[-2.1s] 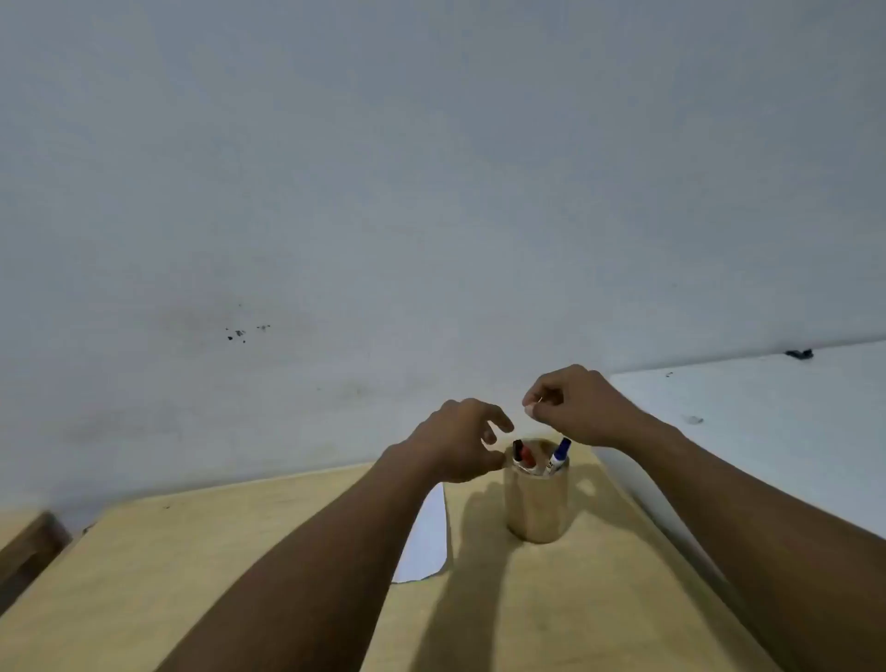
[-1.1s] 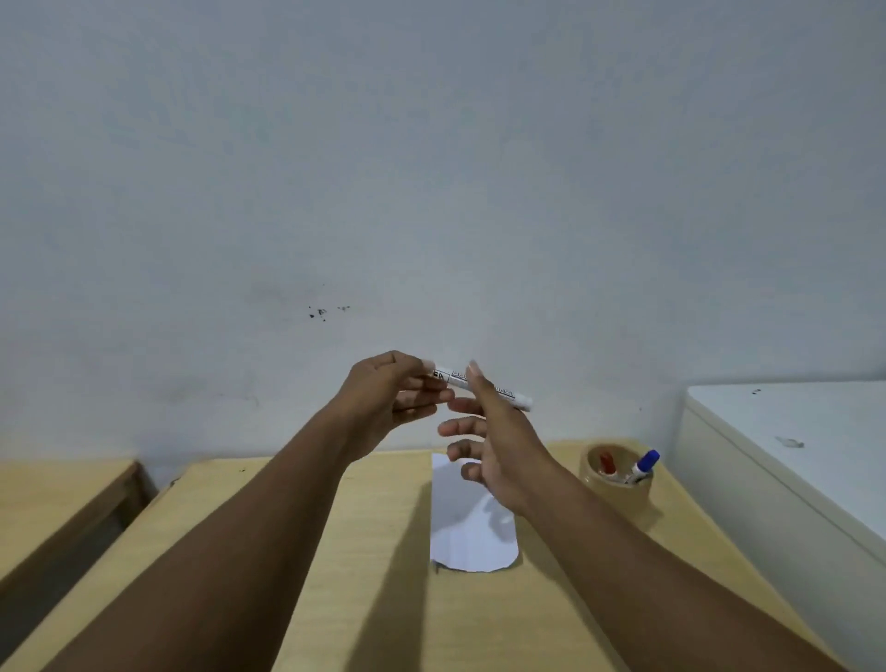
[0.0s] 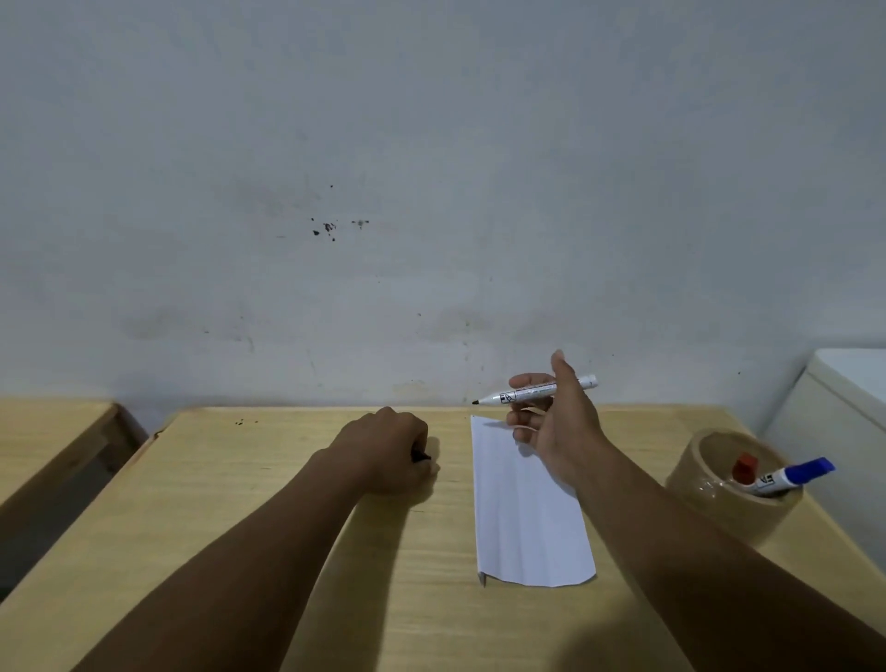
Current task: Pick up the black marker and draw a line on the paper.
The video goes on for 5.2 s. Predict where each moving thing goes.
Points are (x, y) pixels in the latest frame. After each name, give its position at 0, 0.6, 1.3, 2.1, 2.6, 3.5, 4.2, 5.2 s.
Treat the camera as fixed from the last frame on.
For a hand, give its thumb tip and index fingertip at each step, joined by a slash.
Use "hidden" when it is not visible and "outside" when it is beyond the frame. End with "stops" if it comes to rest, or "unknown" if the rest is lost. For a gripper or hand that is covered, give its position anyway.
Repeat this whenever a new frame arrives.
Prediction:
black marker: (534, 392) (543, 388) (511, 395) (512, 405) (512, 405) (551, 354) (630, 376) (729, 354)
black marker cap: (419, 453) hidden hidden hidden hidden (421, 465) (514, 394) (635, 356)
left hand: (432, 464)/(414, 455) (479, 443)/(462, 413) (477, 477)/(465, 446) (477, 477)/(464, 445) (477, 477)/(465, 446) (414, 474)/(418, 457) (494, 395)/(497, 408) (603, 350)/(601, 364)
right hand: (551, 353)/(512, 389) (522, 376)/(518, 386) (480, 406)/(485, 411) (480, 418)/(480, 423) (478, 418)/(479, 422) (508, 356)/(510, 354) (592, 358)/(593, 380) (681, 327)/(683, 347)

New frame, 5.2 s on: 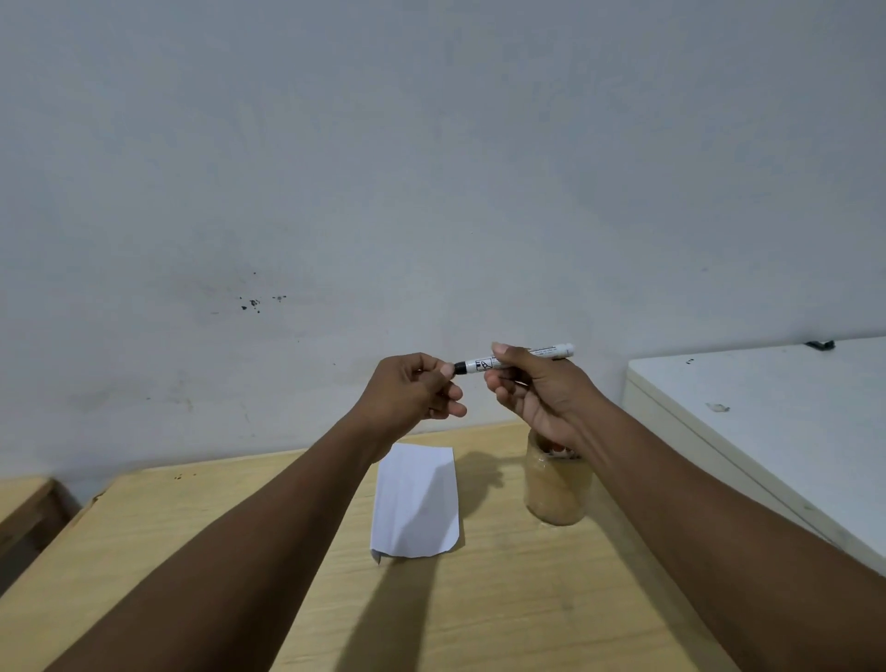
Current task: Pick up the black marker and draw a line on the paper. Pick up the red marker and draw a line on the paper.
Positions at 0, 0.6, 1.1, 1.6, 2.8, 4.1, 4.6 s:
black marker: (509, 360) (530, 408) (547, 442) stops
red marker: (557, 442) (557, 442) (550, 429) (543, 415) (455, 393) (416, 411) (417, 427)
black marker cap: (458, 369) (507, 379) (546, 438) stops
red marker cap: (557, 440) (557, 440) (541, 409) (524, 377) hidden hidden hidden
left hand: (447, 369)/(452, 379) (498, 366)/(493, 378) (564, 442)/(568, 433) (525, 359)/(521, 369) (332, 475)/(330, 479) (400, 509)/(372, 504) (393, 517)/(380, 497)
right hand: (490, 348)/(494, 361) (578, 375)/(585, 392) (583, 376)/(586, 391) (567, 330)/(564, 353) (421, 394)/(421, 398) (390, 426)/(390, 432) (391, 442)/(392, 446)

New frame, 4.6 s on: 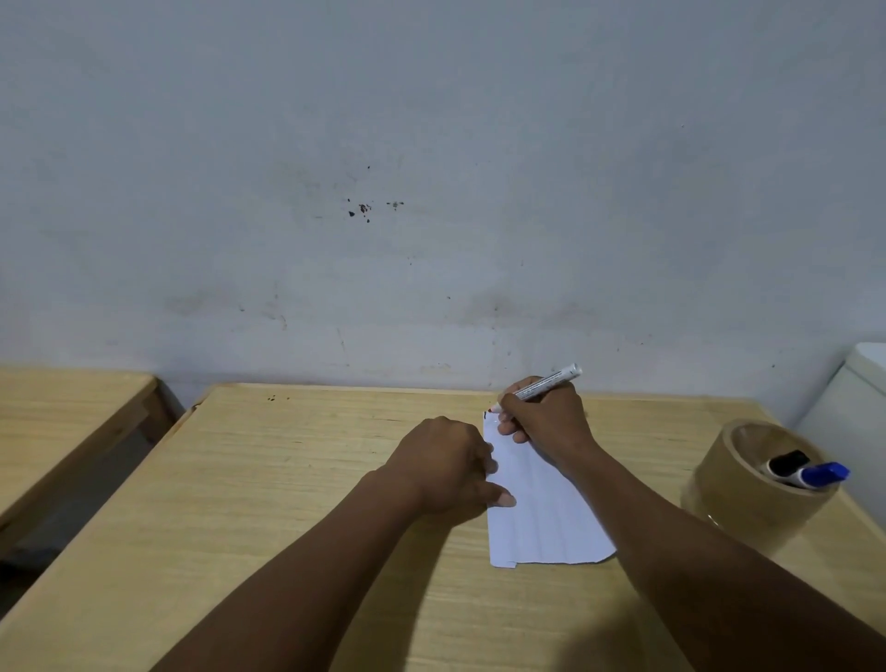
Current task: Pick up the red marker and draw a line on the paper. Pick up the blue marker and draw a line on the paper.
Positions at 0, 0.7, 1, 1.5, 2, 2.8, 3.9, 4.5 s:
red marker: (537, 387) (549, 382) (568, 372) (589, 357) (677, 341) (714, 327) hidden (762, 454)
blue marker: (814, 477) (814, 477) (814, 477) (814, 477) (814, 477) (814, 477) (824, 442) (671, 302)
red marker cap: hidden hidden hidden (464, 427) (566, 327) (640, 302) hidden (766, 450)
blue marker cap: (825, 474) (825, 474) (825, 474) (825, 474) (825, 474) (825, 474) (830, 436) (626, 269)
left hand: (512, 497)/(491, 465) (508, 482)/(493, 461) (477, 450)/(490, 437) (459, 416)/(460, 411) (565, 319)/(566, 324) (644, 283)/(643, 306) (856, 452)/(830, 437) (641, 244)/(628, 271)
right hand: (505, 399)/(504, 404) (514, 397)/(511, 401) (533, 377)/(526, 387) (557, 353)/(548, 362) (636, 329)/(629, 346) (789, 291)/(772, 355) (877, 381)/(859, 404) (724, 287)/(687, 350)

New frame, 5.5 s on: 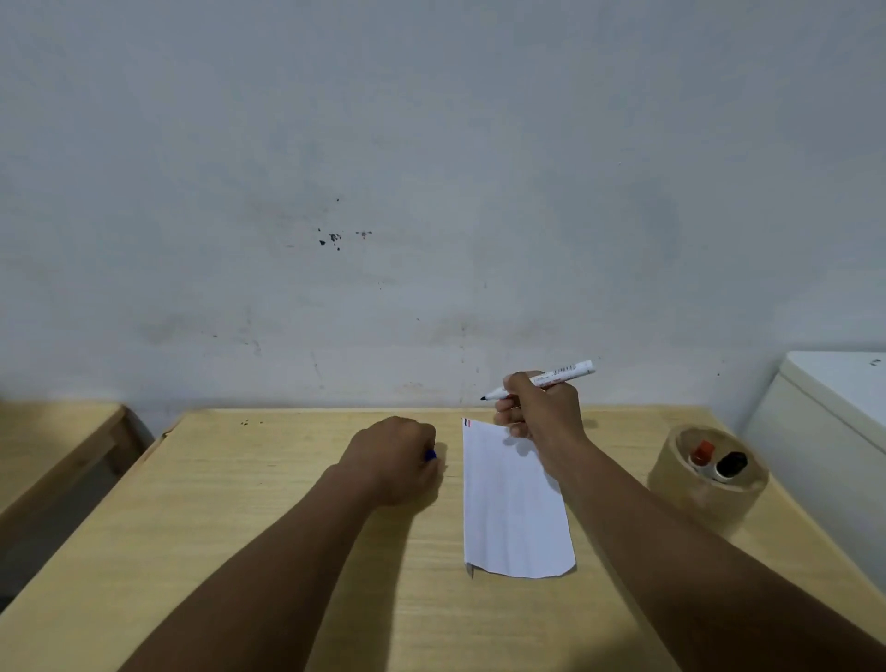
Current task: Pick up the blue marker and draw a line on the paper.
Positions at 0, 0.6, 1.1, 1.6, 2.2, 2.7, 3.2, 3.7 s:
blue marker: (539, 381) (521, 399) (512, 399) (518, 398) (564, 348) (661, 319) (755, 338) (744, 340)
blue marker cap: (431, 453) (433, 458) (434, 461) (435, 461) (490, 411) (554, 353) (650, 347) (670, 342)
left hand: (436, 454)/(419, 456) (476, 465)/(465, 433) (466, 472)/(461, 442) (466, 475)/(461, 445) (428, 459)/(437, 453) (544, 353)/(540, 353) (641, 352)/(641, 349) (653, 342)/(658, 345)
right hand: (509, 388)/(504, 391) (488, 411)/(486, 414) (482, 416)/(482, 420) (485, 415)/(485, 419) (522, 352)/(516, 368) (613, 322)/(608, 337) (701, 329)/(693, 346) (717, 314)/(696, 348)

